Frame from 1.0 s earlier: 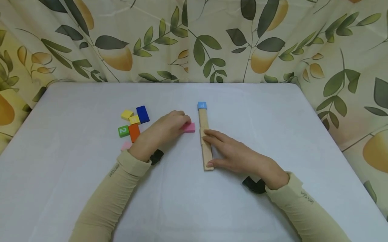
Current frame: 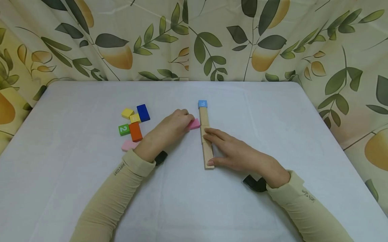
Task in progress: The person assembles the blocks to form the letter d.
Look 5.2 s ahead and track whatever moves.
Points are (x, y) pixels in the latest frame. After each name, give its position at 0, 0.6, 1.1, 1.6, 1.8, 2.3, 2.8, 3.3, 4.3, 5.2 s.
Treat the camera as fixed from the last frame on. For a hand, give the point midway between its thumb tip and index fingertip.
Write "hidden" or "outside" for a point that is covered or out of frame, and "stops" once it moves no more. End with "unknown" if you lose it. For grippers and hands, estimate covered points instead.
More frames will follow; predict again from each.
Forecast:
dark blue rectangular block: (143, 113) (143, 113) (143, 113) (143, 113) (144, 113) (145, 113) (145, 114) (153, 114) (159, 119) (168, 124)
left hand: (199, 125) (199, 126) (199, 124) (182, 112) (166, 106) (157, 110) (155, 113) (162, 115) (168, 119) (176, 124)

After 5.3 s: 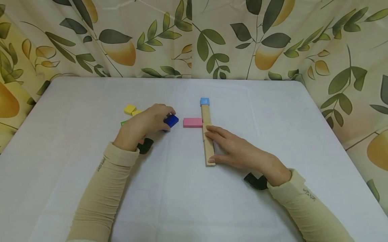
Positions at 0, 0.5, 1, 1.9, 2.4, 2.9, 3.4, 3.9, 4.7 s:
yellow square block: (130, 109) (130, 109) (130, 109) (130, 109) (130, 109) (130, 109) (131, 109) (128, 108) (143, 107)
left hand: (180, 122) (184, 125) (185, 126) (177, 118) (156, 112) (141, 109) (141, 112) (139, 108) (154, 109)

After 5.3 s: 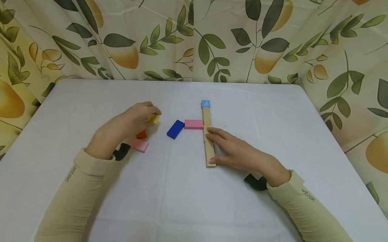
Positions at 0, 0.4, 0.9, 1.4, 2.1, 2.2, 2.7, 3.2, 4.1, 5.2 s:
yellow square block: (154, 118) (159, 129) (161, 136) (164, 140) (169, 141) stops
orange rectangular block: (141, 134) (141, 134) (141, 134) (141, 134) (141, 134) (141, 134) (141, 134) (141, 134) (138, 128) (146, 128)
left hand: (164, 121) (169, 130) (171, 135) (173, 139) (176, 137) (177, 137) (175, 133) (159, 120) (146, 125) (159, 131)

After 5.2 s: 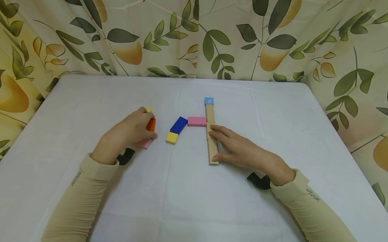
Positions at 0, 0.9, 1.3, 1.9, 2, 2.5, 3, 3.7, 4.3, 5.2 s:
orange rectangular block: (151, 125) (158, 121) (162, 125) (169, 138) (171, 140) (176, 149) (179, 157) (178, 160) (176, 158) (170, 157)
left hand: (162, 128) (168, 122) (173, 126) (180, 140) (182, 141) (187, 151) (183, 155) (183, 156) (180, 154) (175, 154)

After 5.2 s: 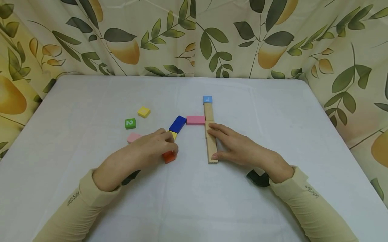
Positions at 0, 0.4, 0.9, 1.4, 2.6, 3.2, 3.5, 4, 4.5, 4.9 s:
orange rectangular block: (169, 157) (168, 155) (167, 156) (165, 156) (163, 152) stops
light pink rectangular block: (133, 138) (133, 138) (133, 138) (133, 138) (133, 138) (133, 138) (141, 142) (143, 141) (148, 136) (152, 136)
left hand: (174, 154) (173, 153) (176, 160) (175, 158) (172, 154) (159, 139) (152, 142) (153, 140) (157, 135) (161, 136)

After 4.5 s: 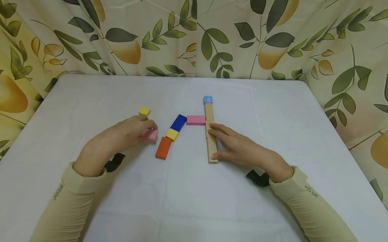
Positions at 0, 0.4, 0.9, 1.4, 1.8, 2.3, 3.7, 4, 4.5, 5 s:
light pink rectangular block: (150, 134) (154, 135) (160, 136) (184, 163) (184, 163) (184, 163) (179, 158) (179, 157) (176, 156) (176, 156)
left hand: (158, 135) (162, 136) (169, 137) (178, 138) (183, 143) (190, 148) (186, 159) (185, 157) (177, 141) (164, 126)

